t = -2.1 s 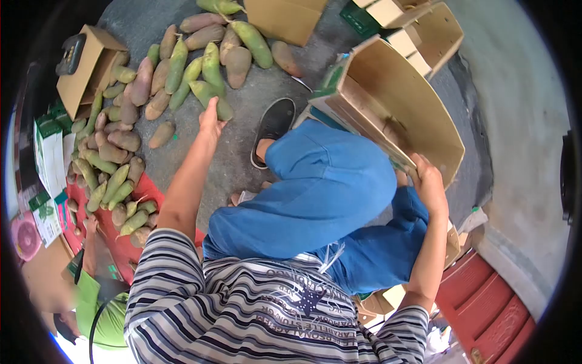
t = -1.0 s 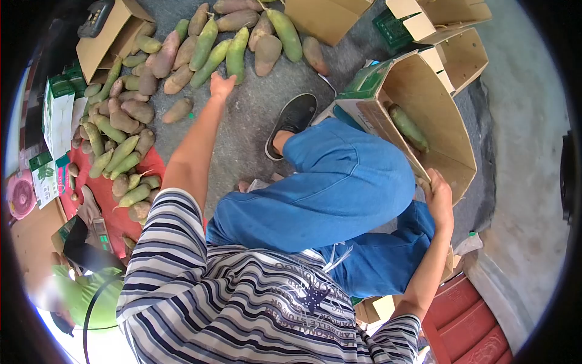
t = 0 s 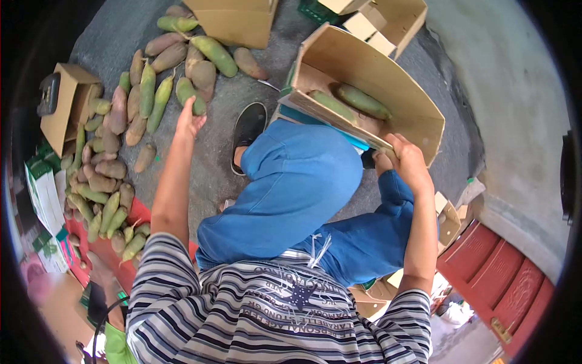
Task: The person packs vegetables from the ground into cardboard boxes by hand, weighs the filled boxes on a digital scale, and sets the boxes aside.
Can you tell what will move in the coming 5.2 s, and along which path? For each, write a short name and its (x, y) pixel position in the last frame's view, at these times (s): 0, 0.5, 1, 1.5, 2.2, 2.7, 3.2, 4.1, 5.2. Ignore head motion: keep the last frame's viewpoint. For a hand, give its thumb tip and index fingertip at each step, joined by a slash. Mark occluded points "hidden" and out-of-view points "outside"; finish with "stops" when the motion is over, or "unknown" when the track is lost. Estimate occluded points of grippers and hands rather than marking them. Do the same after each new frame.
green radish: (190, 96) (368, 70) (342, 102) (342, 102) (342, 102) (342, 102) hidden hidden hidden
green radish: (146, 89) (146, 89) (146, 89) (148, 90) (208, 118) (359, 94) (348, 105) stops
plump brown sweet potato: (204, 79) (204, 79) (204, 79) (204, 79) (204, 79) (204, 79) (205, 79) (203, 107) (344, 99)
left hand: (194, 96)/(198, 102) (315, 109)/(317, 58) (172, 86)/(159, 79) (156, 109)/(140, 105) (214, 129)/(213, 130) (289, 97)/(280, 59) (206, 91)/(197, 72) (206, 118)/(199, 98) (334, 105)/(324, 52)

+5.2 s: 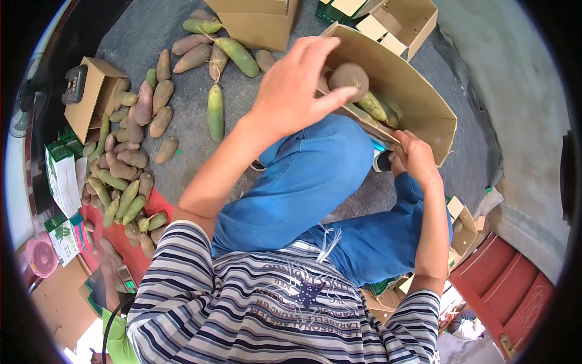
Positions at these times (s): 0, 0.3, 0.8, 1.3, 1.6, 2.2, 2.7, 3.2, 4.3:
slender green radish with thin root: (216, 113) (219, 109) (221, 107) (222, 103) (206, 71) (232, 87) (225, 121) (225, 121) (250, 72)
large green radish: (238, 56) (238, 56) (238, 56) (238, 56) (238, 56) (227, 60) (210, 69) (366, 100) (366, 100)
plump brown sweet potato: (348, 82) (323, 82) stops
left hand: (339, 88)/(328, 40) (233, 96)/(217, 86) (232, 126)/(214, 127) (231, 115)/(221, 120) (216, 89)/(200, 82) (205, 99)/(212, 82) (172, 98)/(179, 63) (243, 84)/(232, 66) (247, 101)/(237, 88)

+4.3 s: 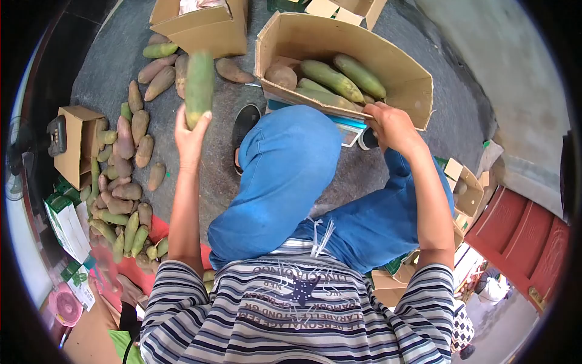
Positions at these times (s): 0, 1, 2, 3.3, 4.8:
small brown sweet potato: (156, 176) (156, 176) (155, 177) (259, 42) (317, 72)
left hand: (210, 114)/(198, 103) (222, 169)/(214, 160) (168, 180)/(155, 173) (258, 92)/(195, 38) (161, 155)/(154, 151)

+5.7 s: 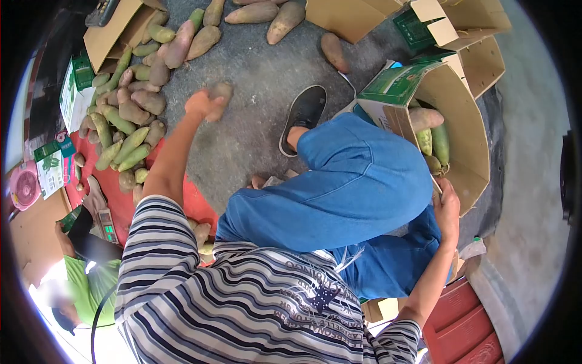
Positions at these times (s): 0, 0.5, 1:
tan sweet potato: (218, 99) (253, 120) (531, 228)
left hand: (221, 102)/(206, 91) (263, 117)/(248, 108) (480, 173)/(508, 131)

